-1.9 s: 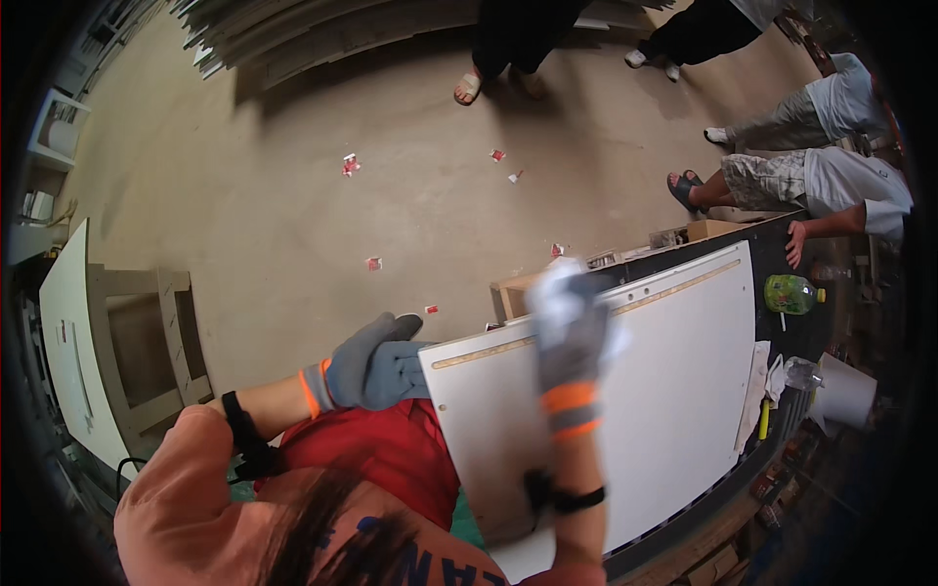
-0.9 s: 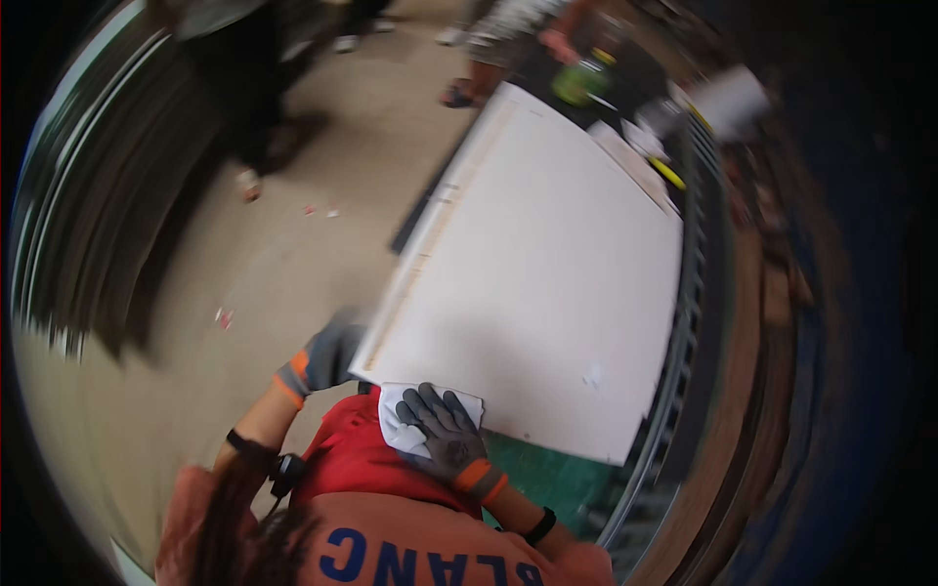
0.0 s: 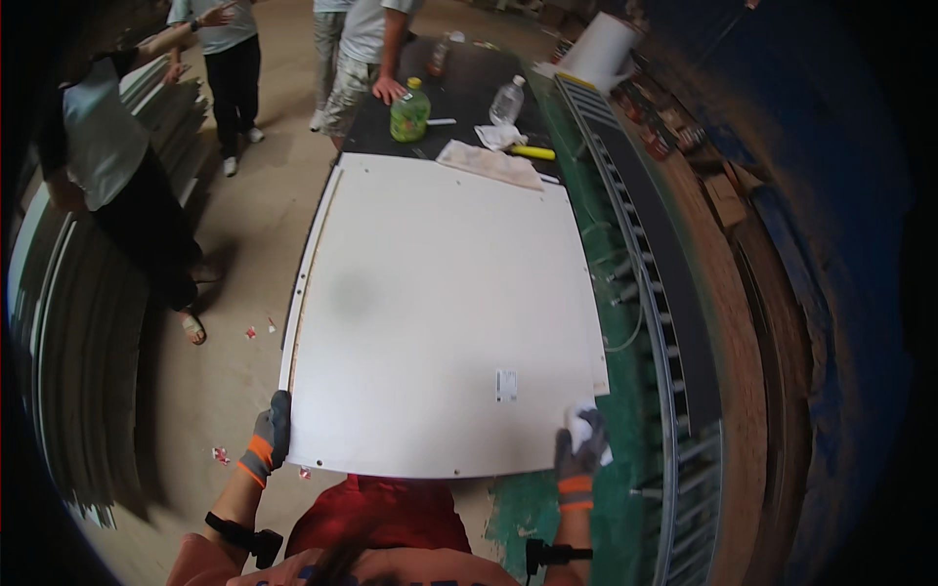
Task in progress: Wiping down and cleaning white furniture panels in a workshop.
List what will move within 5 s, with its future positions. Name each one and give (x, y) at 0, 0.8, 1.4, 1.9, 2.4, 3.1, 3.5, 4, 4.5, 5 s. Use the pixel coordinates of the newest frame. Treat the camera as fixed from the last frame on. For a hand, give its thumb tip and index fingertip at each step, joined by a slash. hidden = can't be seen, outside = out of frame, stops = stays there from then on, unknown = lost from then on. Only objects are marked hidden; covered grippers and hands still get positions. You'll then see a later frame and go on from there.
white grooved panel: (440, 308) (436, 292) (395, 292) (397, 281) (390, 301) (425, 315) (400, 340) (322, 275) (154, 321) (130, 488)
white wiping cloth: (586, 432) (555, 328) (485, 190) (281, 365) (532, 221) (573, 473) (565, 450) (564, 413) (373, 295) (209, 375)
left hand: (281, 395)/(294, 420) (266, 402)/(282, 434) (270, 430)/(287, 451) (242, 409)/(284, 420) (251, 336)/(275, 360) (259, 309)/(267, 332) (237, 339)/(257, 368) (164, 388)/(196, 397) (170, 514)/(178, 497) outside
right hand: (559, 434)/(587, 415) (539, 342)/(557, 318) (475, 198)/(490, 180) (280, 389)/(261, 370) (521, 222)/(526, 210) (595, 461)/(586, 453) (588, 439)/(564, 436) (593, 377)/(565, 372) (401, 299)/(385, 307) (194, 347)/(204, 352)

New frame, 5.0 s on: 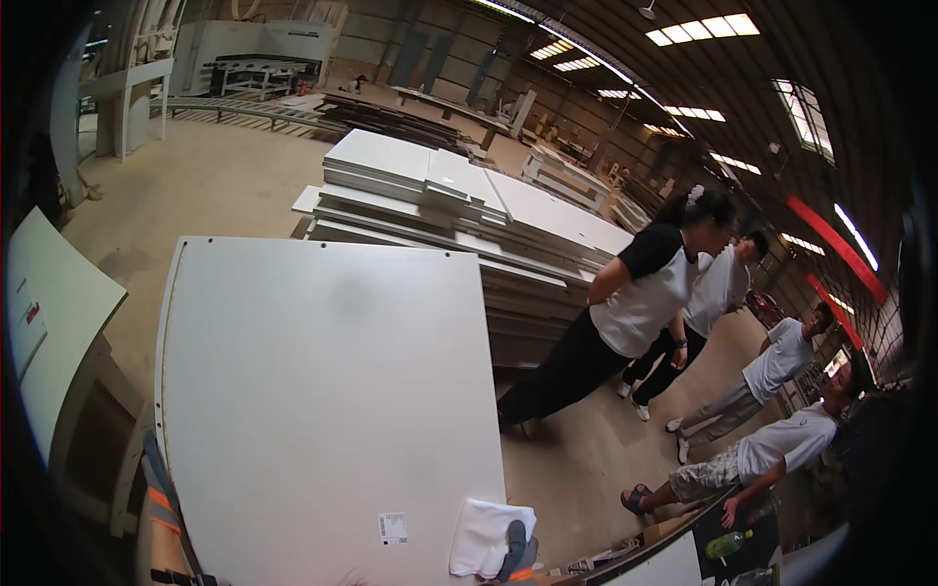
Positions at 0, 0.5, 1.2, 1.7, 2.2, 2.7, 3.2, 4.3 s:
white grooved panel: (330, 410) (384, 318) (498, 196) (507, 199) (514, 209) (537, 186) (537, 186) hidden
white wiping cloth: (490, 538) (508, 434) (580, 271) (598, 250) (601, 246) (623, 206) (516, 282) (342, 570)
left hand: (149, 431)/(170, 423) (223, 314)/(242, 339) (439, 142)/(437, 156) (464, 158)/(463, 172) (458, 193)/(459, 183) (490, 136)/(476, 144) (556, 211)/(544, 215) (438, 310)/(421, 334)
right hand: (526, 529)/(508, 523) (533, 416)/(516, 414) (597, 259)/(583, 262) (609, 238)/(600, 244) (610, 229)/(602, 237) (628, 197)/(623, 206) (537, 278)/(520, 279) outside

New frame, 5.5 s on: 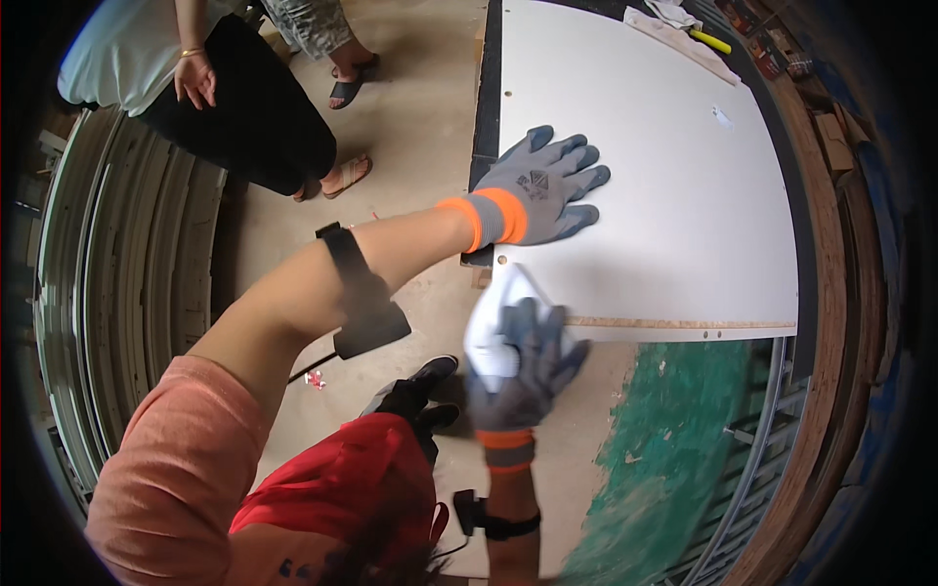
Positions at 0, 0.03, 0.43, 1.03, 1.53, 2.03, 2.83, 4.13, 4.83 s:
white wiping cloth: (503, 325) (526, 330) (462, 331) (619, 331) (741, 341) (781, 327) (821, 337) (748, 115) (749, 125)
beige rag: (682, 42) (682, 42) (682, 42) (682, 42) (682, 42) (682, 42) (682, 42) (642, 13) (647, 16)
left hand: (587, 208)/(595, 163) (588, 208)/(596, 163) (566, 200)/(577, 158) (564, 208)/(582, 166) (566, 208)/(607, 165) (752, 262)/(758, 220) (759, 266)/(758, 228) (641, 26)/(622, 13) (670, 63)/(652, 55)
right hand: (508, 337)/(543, 306) (514, 334)/(549, 306) (446, 349)/(472, 332) (591, 348)/(631, 318) (720, 332)/(757, 329) (770, 326)/(789, 329) (834, 339)/(816, 329) (745, 127)/(750, 105) (746, 139)/(753, 120)

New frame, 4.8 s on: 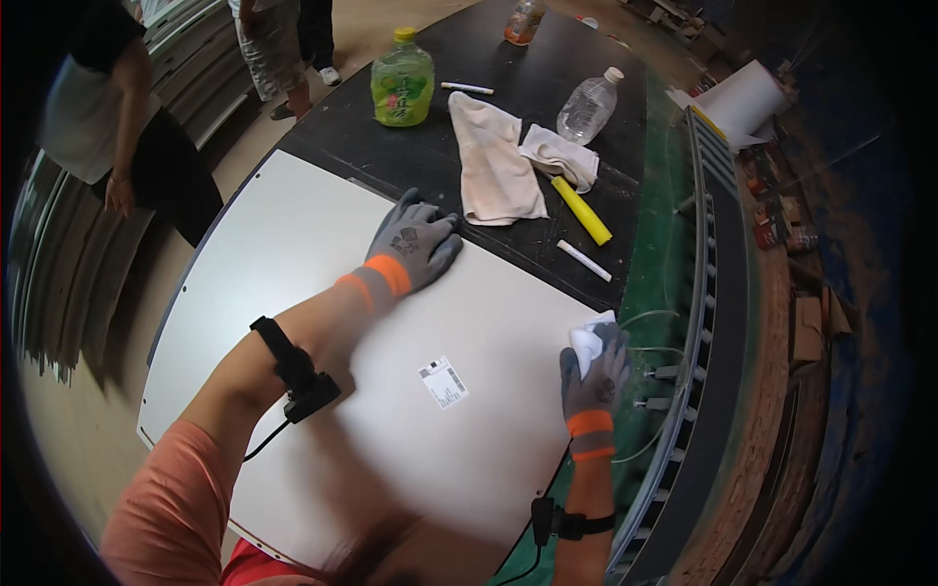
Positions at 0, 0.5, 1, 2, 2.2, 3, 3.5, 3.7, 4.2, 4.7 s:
white grooved panel: (374, 381) (374, 381) (374, 381) (374, 381) (374, 381) (315, 370) (290, 365) (293, 373) (258, 367) (251, 310)
white wiping cloth: (592, 341) (593, 346) (586, 350) (470, 278) (341, 222) (453, 269) (182, 405) (251, 208) (176, 426) (180, 386)
left hand: (454, 240)/(453, 221) (372, 203)/(371, 198) (361, 215)/(362, 208) (229, 232)/(229, 197) (167, 354)/(160, 331) (161, 396)/(173, 425) (150, 401)/(179, 423) (170, 431)/(191, 458) (165, 430)/(191, 455) (143, 419)/(169, 425)
right hand: (571, 360)/(609, 334) (577, 369)/(616, 344) (568, 375)/(610, 343) (426, 281)/(473, 247) (296, 232)/(331, 192) (425, 265)/(455, 237) (173, 436)/(159, 403) (233, 230)/(233, 198) (176, 426)/(164, 393) (182, 392)/(164, 362)

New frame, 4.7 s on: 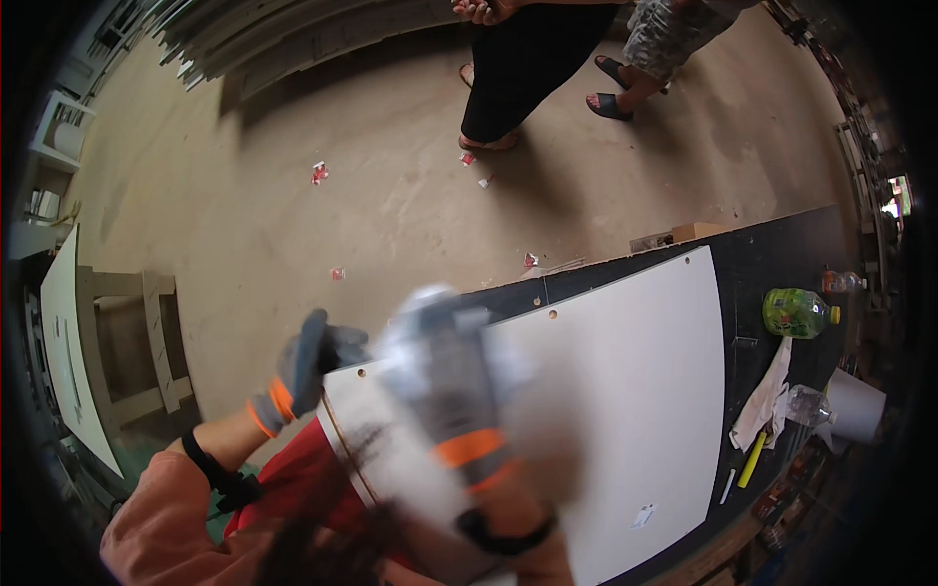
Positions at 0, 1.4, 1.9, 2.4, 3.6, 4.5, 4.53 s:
white grooved panel: (557, 432) (557, 432) (557, 432) (557, 432) (557, 432) (604, 415) (605, 414)
white wiping cloth: (443, 349) (720, 420) (725, 416) (730, 407) (695, 526) (698, 512) (699, 508)
green bottle with yellow cap: (797, 312) (795, 317) (747, 346) (756, 335) (790, 328) (789, 321) (789, 321)
left hand: (318, 308)/(352, 334) (779, 326)/(801, 297) (724, 339)/(754, 348) (733, 315)/(761, 322) (779, 328)/(789, 287) (387, 319)/(370, 301) (389, 329)/(370, 318)
right hand: (433, 348)/(440, 302) (738, 456)/(744, 412) (746, 454)/(752, 408) (748, 445)/(750, 404) (702, 505)/(711, 515) (702, 502)/(709, 507) (702, 500)/(708, 506)

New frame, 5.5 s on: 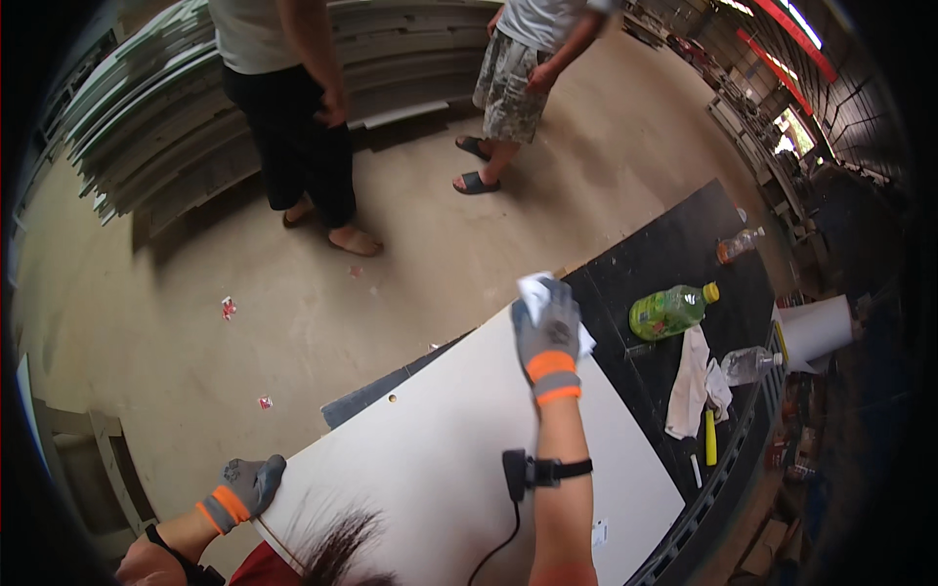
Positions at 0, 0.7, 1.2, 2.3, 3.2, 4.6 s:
white grooved panel: (476, 476) (456, 460) (468, 461) (447, 496) (388, 522) (504, 546)
white wiping cloth: (550, 311) (453, 363) (416, 399) (354, 450) (421, 384) outside
left hand: (279, 474)/(268, 481) (267, 482)/(263, 491) (269, 488)/(265, 494) (230, 461)/(263, 482) (204, 464)/(253, 482) (355, 557)/(390, 561)
right hand: (525, 309)/(555, 289) (431, 391)/(452, 343) (401, 418)/(406, 370) (329, 473)/(330, 425) (399, 405)/(401, 369) outside

